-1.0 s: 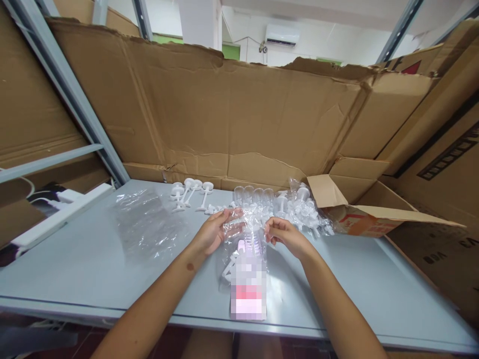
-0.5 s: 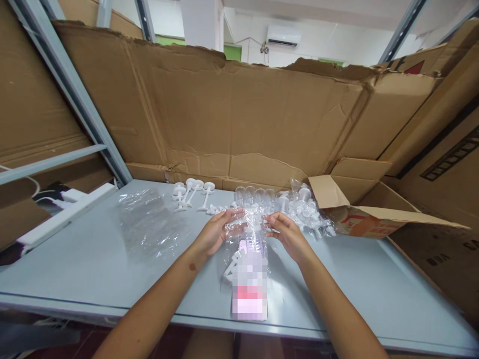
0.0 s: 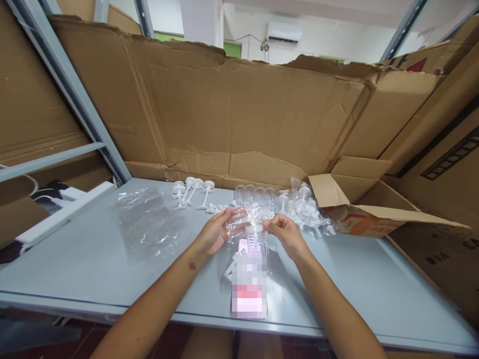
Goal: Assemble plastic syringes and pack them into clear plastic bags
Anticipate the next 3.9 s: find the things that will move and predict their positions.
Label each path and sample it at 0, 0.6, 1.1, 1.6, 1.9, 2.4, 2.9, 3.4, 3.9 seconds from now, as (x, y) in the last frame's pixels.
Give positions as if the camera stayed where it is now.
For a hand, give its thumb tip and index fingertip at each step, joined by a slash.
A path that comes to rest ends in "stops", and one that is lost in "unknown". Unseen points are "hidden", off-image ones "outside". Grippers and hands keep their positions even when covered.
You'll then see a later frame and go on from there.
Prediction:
left hand: (233, 209)/(243, 210) (244, 220)/(242, 224) (241, 217)/(239, 221) (237, 210)/(248, 216) (247, 222)/(253, 228) (252, 225)/(257, 231) (248, 222)/(250, 230) (245, 219)/(252, 223) (246, 220)/(246, 223)
right hand: (266, 222)/(275, 228) (271, 218)/(279, 223) (274, 216)/(281, 221) (275, 215)/(282, 221) (272, 217)/(278, 221) (262, 223)/(259, 223) (265, 223)/(257, 219) (268, 218)/(261, 220) (268, 218)/(264, 215)

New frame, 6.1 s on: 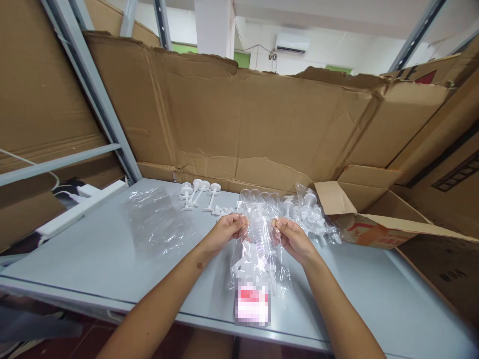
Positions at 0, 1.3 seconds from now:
clear plastic bag with syringe and white parts: (258, 251) (302, 201)
left hand: (248, 219)/(246, 230) (229, 211)/(232, 204)
right hand: (278, 221)/(275, 230) (314, 209)/(315, 202)

